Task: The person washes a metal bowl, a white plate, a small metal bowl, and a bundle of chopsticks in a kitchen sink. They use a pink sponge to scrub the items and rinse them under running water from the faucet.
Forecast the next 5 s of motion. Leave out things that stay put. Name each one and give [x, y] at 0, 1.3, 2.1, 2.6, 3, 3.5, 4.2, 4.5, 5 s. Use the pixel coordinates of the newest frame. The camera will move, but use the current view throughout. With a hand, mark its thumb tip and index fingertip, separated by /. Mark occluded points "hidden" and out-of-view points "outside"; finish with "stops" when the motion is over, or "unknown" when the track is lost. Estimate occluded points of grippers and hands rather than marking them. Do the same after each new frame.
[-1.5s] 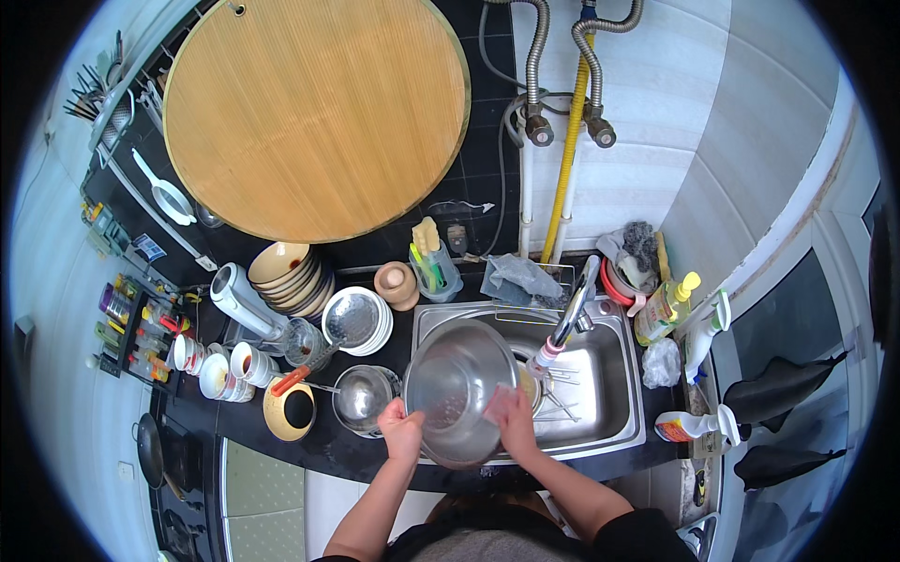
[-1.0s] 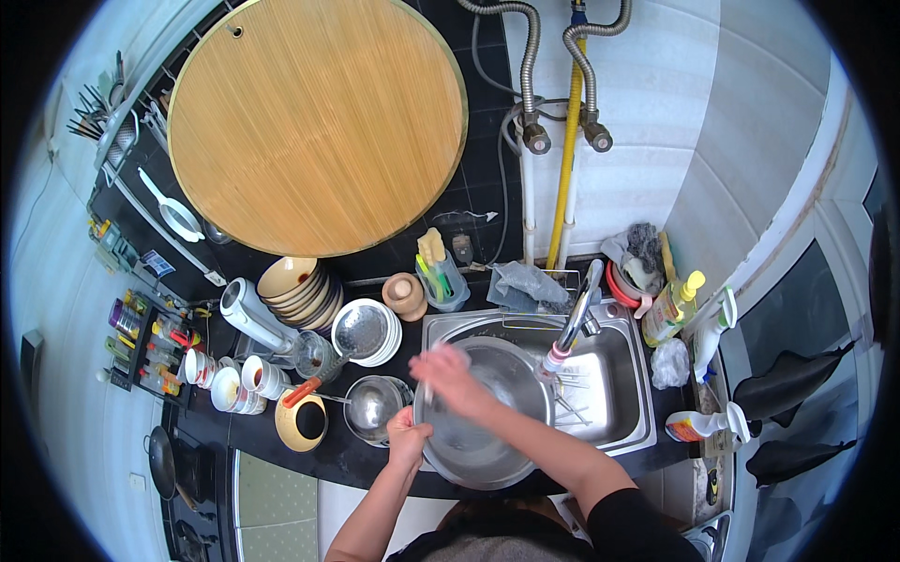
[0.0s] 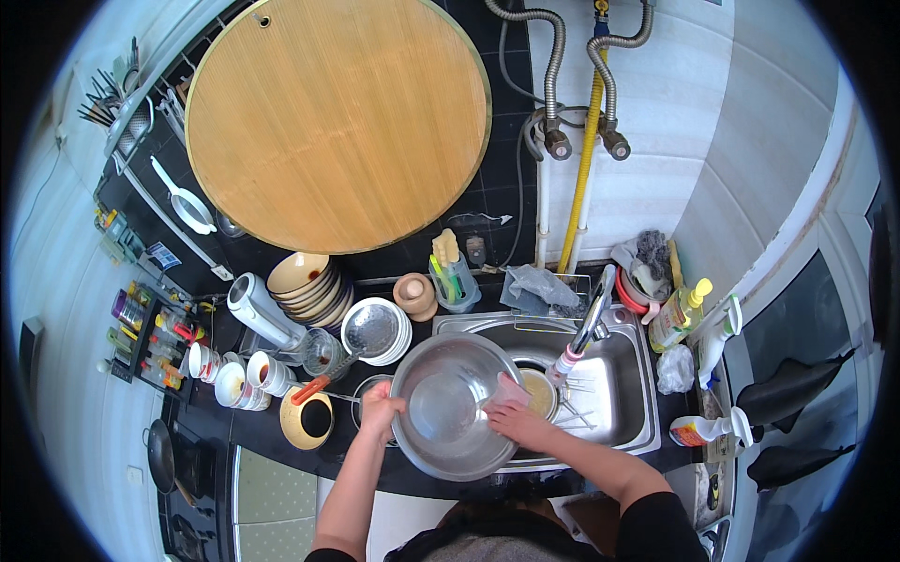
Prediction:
large stainless steel bowl: [456, 406] [507, 410] [498, 413] [487, 404] [472, 397] [487, 410] [492, 398] [490, 411] [477, 401]
pink sponge: [508, 392] [460, 379] [502, 378] [504, 383] [446, 440] [445, 411] [430, 390] [479, 328] [543, 404]
left hand: [406, 406]/[399, 397] [450, 430]/[447, 409] [446, 431]/[441, 414] [443, 426]/[434, 417] [432, 422]/[420, 413] [443, 426]/[428, 422] [439, 415]/[430, 400] [436, 427]/[422, 416] [430, 414]/[419, 403]
right hand: [501, 433]/[493, 422] [463, 404]/[459, 387] [479, 371]/[482, 346] [486, 405]/[497, 375] [454, 444]/[446, 429] [463, 426]/[452, 416] [437, 404]/[434, 396] [458, 364]/[466, 337] [523, 419]/[535, 402]

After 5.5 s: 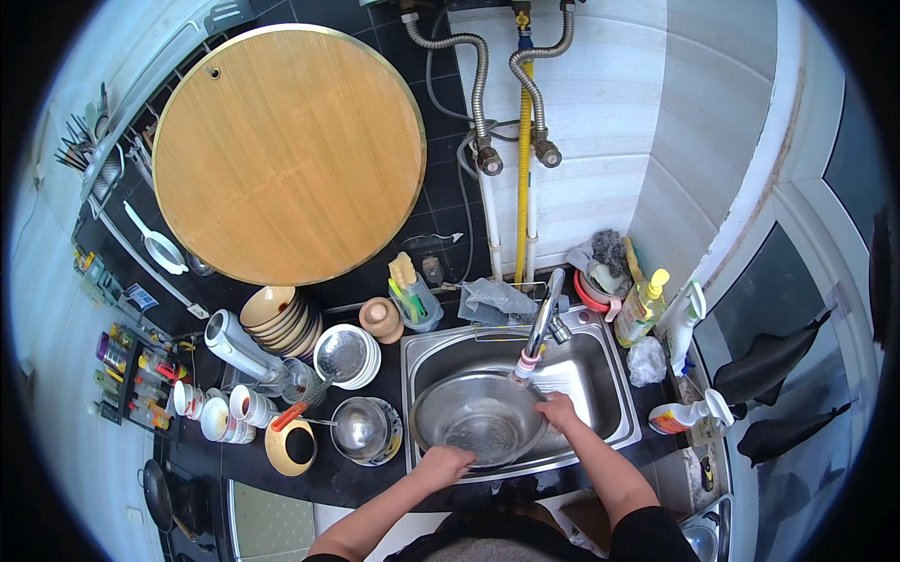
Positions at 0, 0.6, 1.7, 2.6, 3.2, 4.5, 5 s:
large stainless steel bowl: [480, 417] [454, 423] [428, 381] [436, 414] [482, 409] [512, 409] [492, 405]
pink sponge: [501, 408] [472, 403] [414, 412] [492, 397] [519, 438] [579, 422] [554, 425]
left hand: [469, 467]/[468, 462] [433, 416]/[431, 427] [378, 400]/[396, 396] [391, 414]/[402, 414] [488, 441]/[481, 431] [479, 445]/[476, 434] [456, 439]/[433, 410]
right hand: [534, 407]/[541, 400] [463, 434]/[465, 416] [423, 433]/[413, 405] [490, 397]/[490, 384] [527, 408]/[511, 414] [564, 426]/[571, 409] [547, 426]/[552, 415]

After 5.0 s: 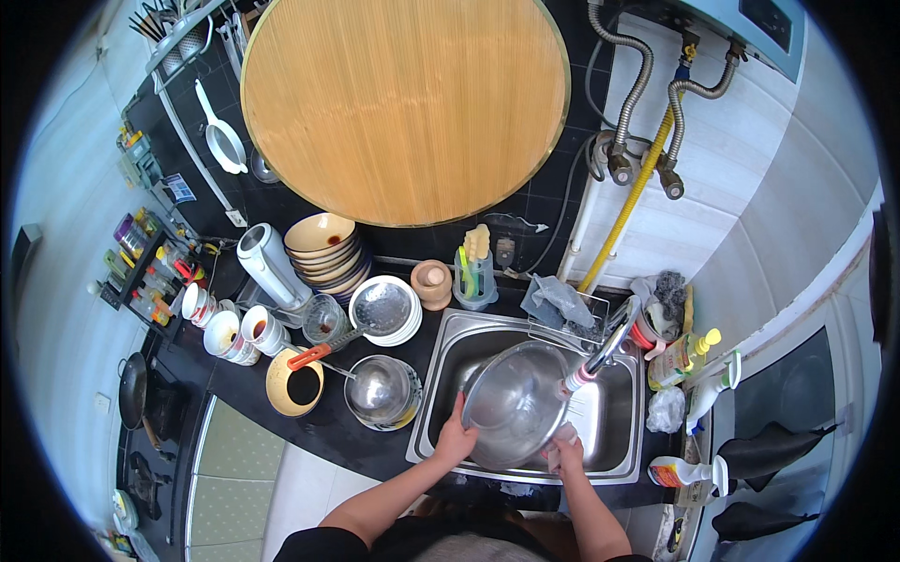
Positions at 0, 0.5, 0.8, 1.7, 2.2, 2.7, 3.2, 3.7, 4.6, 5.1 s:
large stainless steel bowl: [516, 405] [493, 398] [452, 374] [387, 304] stops
pink sponge: [561, 441] [563, 436] [564, 434] [563, 433] [564, 439] [566, 438] [567, 441] [575, 451] [572, 451] [509, 425]
white ceramic bowl: [520, 410] [520, 410] [520, 410] [520, 410] [520, 410] [520, 410] [516, 409] [517, 411] [546, 403] [511, 415]
left hand: [472, 428]/[458, 393] [444, 431]/[459, 394] [407, 410]/[398, 374] [362, 346]/[359, 341] [370, 346]/[370, 350] [388, 373]/[378, 379] [494, 429]/[490, 423] [495, 425]/[492, 426] [532, 406]/[523, 378] [486, 411]/[483, 395]
right hand: [555, 440]/[562, 430] [561, 437]/[566, 427] [560, 435]/[566, 425] [559, 434]/[564, 426] [562, 439]/[567, 431] [564, 438]/[567, 431] [562, 443]/[567, 435] [572, 453]/[575, 446] [569, 452]/[575, 445] [511, 444]/[514, 429]

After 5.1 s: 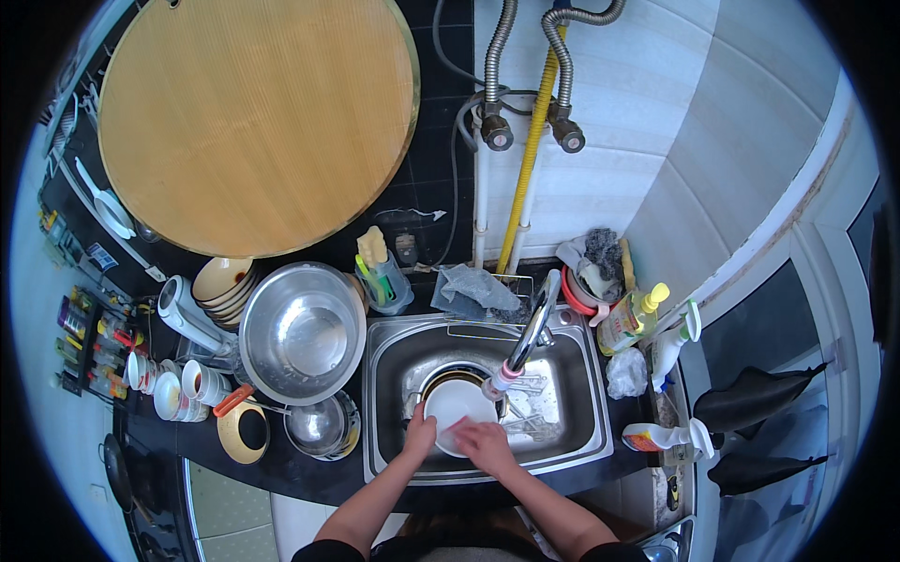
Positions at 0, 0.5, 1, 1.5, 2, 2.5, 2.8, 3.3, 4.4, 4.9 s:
pink sponge: [458, 427] [460, 426] [468, 411] [454, 400] [456, 404] [423, 436] [446, 405] [430, 427] [476, 394] [419, 390]
white ceramic bowl: [458, 416] [433, 424] [444, 439] [438, 431] [433, 418] [437, 419] [458, 427] [449, 417] [444, 428] [432, 432]
left hand: [432, 416]/[426, 399] [402, 415]/[411, 412] [421, 434]/[424, 422] [414, 434]/[414, 410] [408, 430]/[400, 403] [402, 415]/[409, 408] [418, 417]/[426, 413] [409, 410]/[418, 406] [429, 446]/[435, 429] [433, 445]/[435, 433]
right hand: [465, 445]/[465, 430] [444, 446]/[445, 440] [462, 428]/[464, 424] [455, 411]/[454, 397] [455, 412]/[464, 392] [430, 443]/[427, 419] [448, 412]/[446, 396] [433, 443]/[430, 416] [472, 389]/[464, 388] [425, 400]/[422, 393]

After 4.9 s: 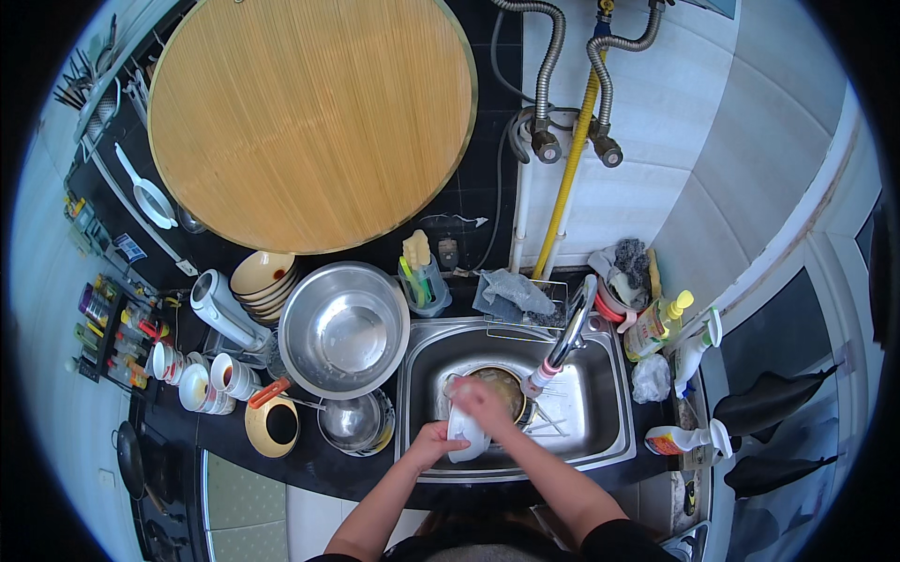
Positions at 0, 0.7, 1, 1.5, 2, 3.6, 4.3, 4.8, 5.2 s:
pink sponge: [456, 388] [465, 425] [491, 396] [580, 430] hidden [499, 422] [483, 423] [483, 397] [483, 402]
white ceramic bowl: [468, 429] [456, 396] [481, 419] [544, 415] [571, 409] [566, 403] stops
small gold metal bowl with handles: [496, 393] [496, 393] [496, 393] [496, 393] [495, 393] [488, 415] [506, 410] [527, 432] [525, 438]
left hand: [466, 443]/[468, 431] [446, 400]/[447, 393] [476, 431]/[478, 427] [522, 448]/[530, 440] [468, 430]/[463, 429] [458, 429]/[455, 408] [476, 436]/[471, 409] [478, 447]/[484, 422] [480, 451]/[486, 423]
right hand: [461, 398]/[458, 392] [471, 428]/[475, 405] [491, 397]/[483, 389] [562, 434]/[563, 426] [581, 429]/[585, 428] [490, 434]/[493, 424] [483, 442]/[476, 426] [492, 411]/[488, 404] [494, 408]/[492, 403]

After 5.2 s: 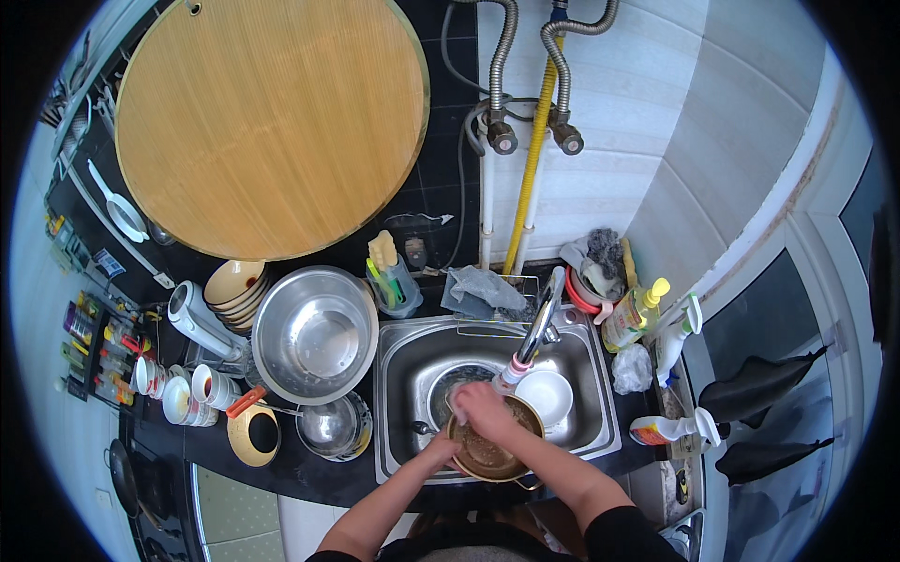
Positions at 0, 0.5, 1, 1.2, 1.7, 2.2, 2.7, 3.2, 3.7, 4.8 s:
pink sponge: [458, 402] [455, 418] [456, 429] [458, 433] [450, 421] [483, 413] [505, 405] [443, 407] [463, 404] [539, 434]
small gold metal bowl with handles: [495, 437] [487, 411] [459, 388] [460, 395] [477, 407] [465, 423] [455, 418] [457, 414] [440, 399] [489, 413]
left hand: [460, 451]/[465, 423] [458, 442]/[451, 414] [444, 425]/[429, 402] [435, 415]/[424, 402] [438, 412]/[444, 412] [421, 399]/[436, 418] [412, 401]/[426, 407] [420, 396]/[440, 403] [397, 389]/[417, 388] [509, 452]/[497, 448]
right hand: [470, 407]/[467, 402] [463, 420]/[458, 406] [467, 439]/[463, 422] [470, 443]/[464, 431] [460, 437]/[453, 424] [470, 416]/[472, 419] [497, 401]/[496, 397] [451, 430]/[443, 416] [465, 423]/[463, 404] [535, 434]/[533, 430]

